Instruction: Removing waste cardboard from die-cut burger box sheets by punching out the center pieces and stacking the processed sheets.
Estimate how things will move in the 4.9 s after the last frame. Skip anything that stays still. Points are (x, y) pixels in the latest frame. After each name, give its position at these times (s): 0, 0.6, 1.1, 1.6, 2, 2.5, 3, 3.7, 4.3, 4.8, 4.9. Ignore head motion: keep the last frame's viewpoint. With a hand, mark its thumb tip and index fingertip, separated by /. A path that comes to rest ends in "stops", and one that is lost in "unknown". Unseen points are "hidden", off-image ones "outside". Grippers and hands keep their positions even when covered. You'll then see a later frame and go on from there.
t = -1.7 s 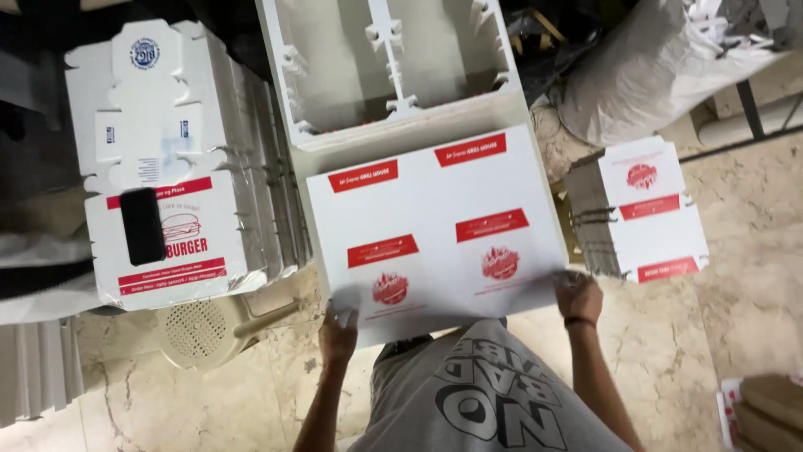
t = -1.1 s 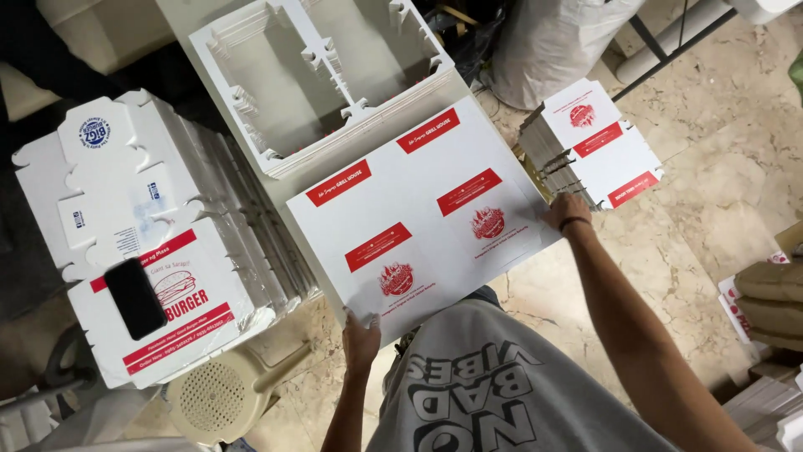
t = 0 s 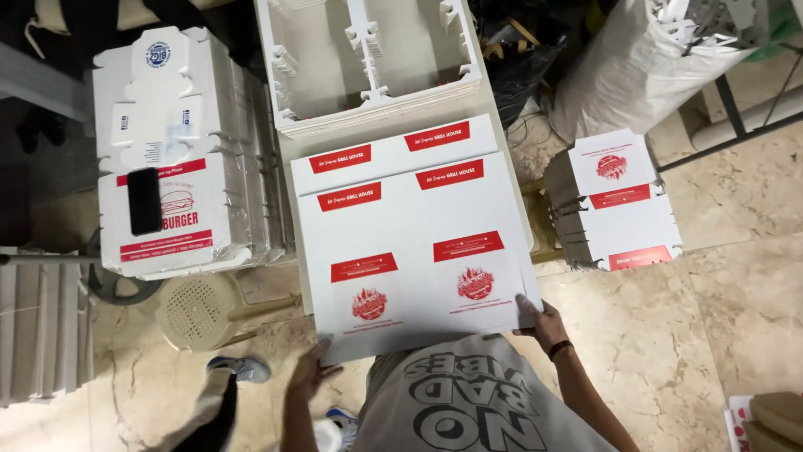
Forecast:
white and red die-cut box sheets: (417, 257) (361, 210) (354, 192) (397, 245) (403, 237) (424, 227) (409, 242) (410, 241) (413, 233) (402, 242) (399, 234)
left hand: (331, 342)/(331, 335) (135, 230)/(183, 228) (131, 188)/(200, 193) (308, 326)/(298, 306) (450, 298)/(443, 252) (488, 265)/(506, 245) (491, 263)/(493, 211) (492, 233)/(477, 194) (485, 231)/(476, 191) (486, 228)/(490, 200) (492, 226)/(490, 196)
right hand: (519, 298)/(519, 302) (596, 131)/(556, 151) (589, 138)/(568, 156) (508, 301)/(509, 301) (486, 305)/(482, 322) (498, 305)/(490, 328) (497, 272)/(504, 294) (515, 229)/(511, 253) (518, 220)/(506, 251) (495, 205)/(506, 219) (491, 195)/(498, 209)

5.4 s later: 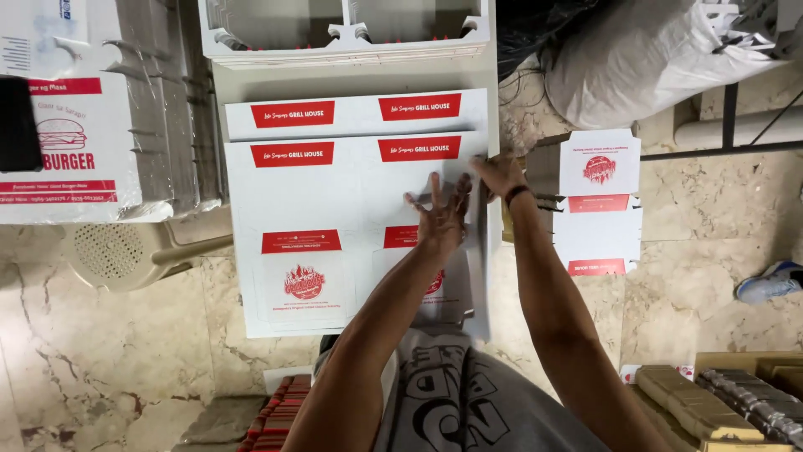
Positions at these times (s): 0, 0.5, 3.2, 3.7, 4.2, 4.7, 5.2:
white and red die-cut box sheets: (361, 231) (363, 228) (373, 222) (394, 202) (386, 194) (356, 197) (330, 194)
left hand: (467, 231)/(472, 194) (451, 227)/(460, 207) (297, 255)/(284, 217) (271, 273)/(271, 270) (286, 248)/(303, 268) (276, 234)/(298, 247) (255, 223)/(280, 237)
right hand: (469, 158)/(482, 170) (552, 209)/(535, 209) (285, 307)/(290, 304) (322, 284)/(333, 283) (294, 276)/(309, 283) (248, 236)/(285, 252) (241, 238)/(276, 249)

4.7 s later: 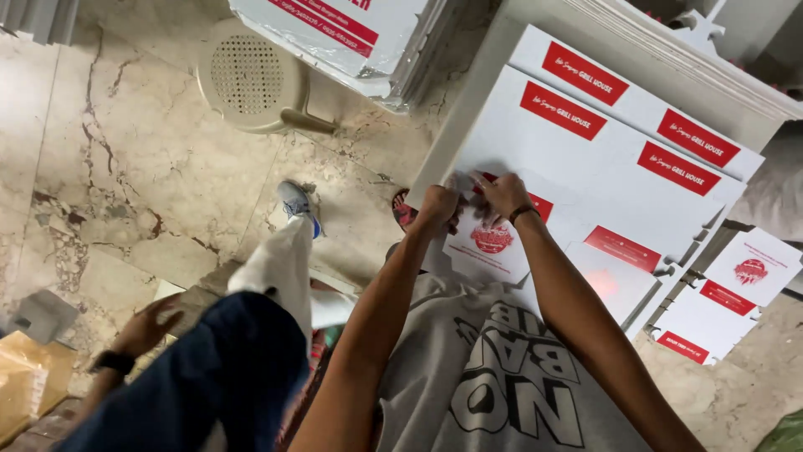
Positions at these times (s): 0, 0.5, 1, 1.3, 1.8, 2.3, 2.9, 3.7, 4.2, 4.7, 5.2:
white and red die-cut box sheets: (583, 203) (575, 191) (581, 197) (577, 194) (581, 221) (580, 218) (570, 221) (581, 222) (584, 215) (602, 222) (579, 220)
left hand: (454, 182)/(465, 205) (455, 165)/(470, 192) (459, 155)/(456, 182) (467, 152)/(476, 181) (529, 173)/(531, 168) (454, 236)/(451, 237) (431, 239)/(416, 210) (550, 222)/(542, 172) (546, 212)/(543, 157) (551, 215)/(538, 163) (539, 216)/(546, 164)
right hand: (462, 182)/(484, 214) (452, 179)/(474, 206) (458, 177)/(477, 200) (469, 176)/(477, 195) (461, 165)/(473, 175) (564, 220)/(565, 245) (543, 264)/(547, 287) (565, 239)/(534, 242) (577, 235)/(556, 246) (619, 251)/(594, 255) (580, 240)/(557, 249)

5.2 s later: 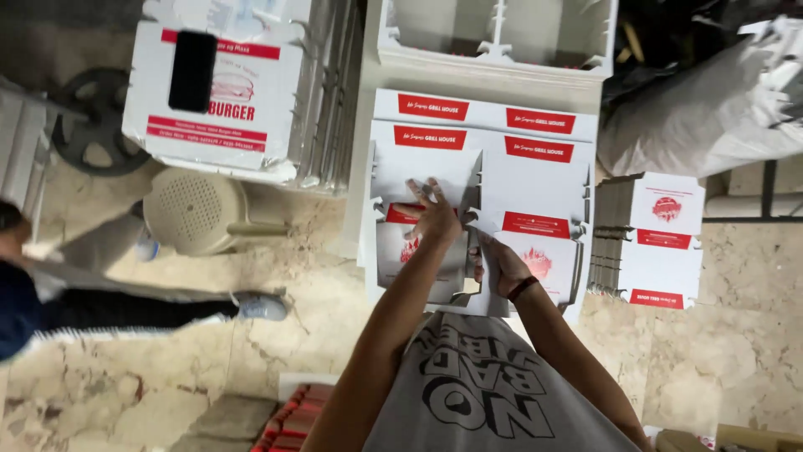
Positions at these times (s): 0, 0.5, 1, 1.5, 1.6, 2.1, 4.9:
white and red die-cut box sheets: (477, 216) (477, 225) (497, 213) (491, 215) (486, 215) (480, 210) (513, 210)
left hand: (448, 226)/(433, 184) (475, 250)/(464, 257) (499, 226)/(478, 245) (481, 221)/(482, 248) (481, 221)/(472, 247) (473, 223)/(492, 248) unknown
right hand: (481, 230)/(470, 245) (477, 246)/(475, 265) (536, 234)/(521, 249) (500, 220)/(504, 242) (490, 222)/(503, 237) (483, 222)/(498, 235) (534, 305)/(545, 303)

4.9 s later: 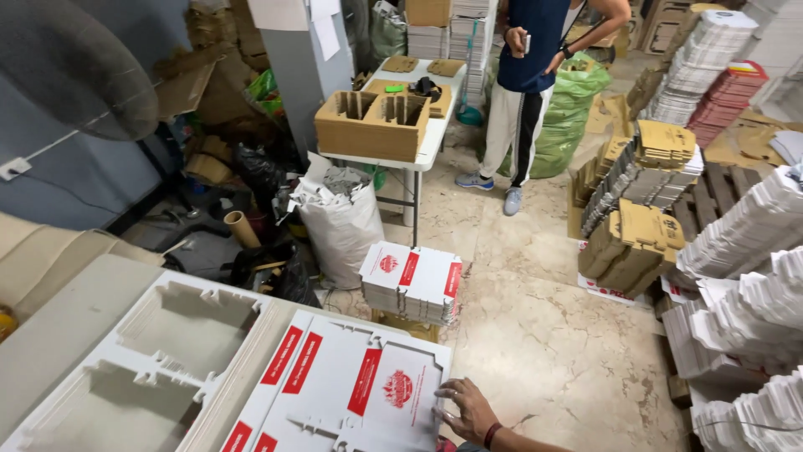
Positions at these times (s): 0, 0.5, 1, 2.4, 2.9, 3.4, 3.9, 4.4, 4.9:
white and red die-cut box sheets: (345, 414) (347, 420) (348, 426) (395, 390) (350, 418) outside (325, 445) (330, 436) (328, 447)

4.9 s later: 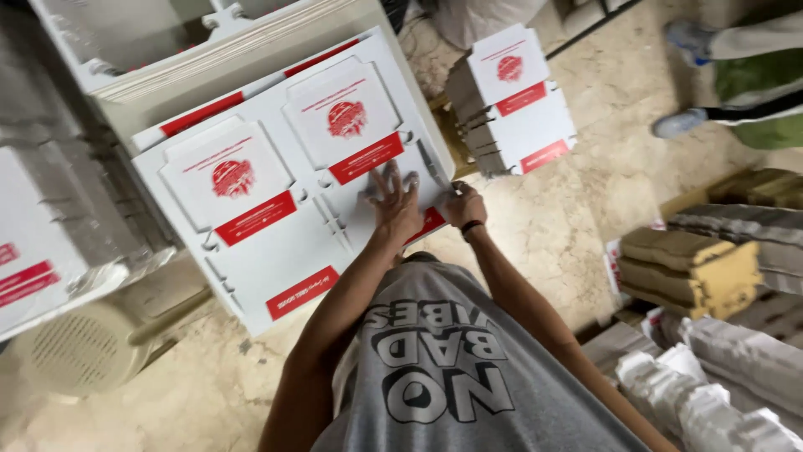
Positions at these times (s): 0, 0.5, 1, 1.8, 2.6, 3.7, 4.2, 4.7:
left hand: (420, 214)/(414, 176) (419, 215)/(416, 179) (414, 230)/(419, 186) (443, 201)/(417, 160) (389, 224)/(409, 206) (363, 225)/(383, 204) (363, 229)/(389, 200) (386, 221)/(399, 203)
right hand: (449, 190)/(451, 185) (450, 208)/(459, 196) (447, 216)/(457, 212) (450, 201)/(452, 217) (450, 207)/(441, 226) (356, 260)/(352, 264) (366, 247)/(371, 255) (368, 228)/(369, 230)

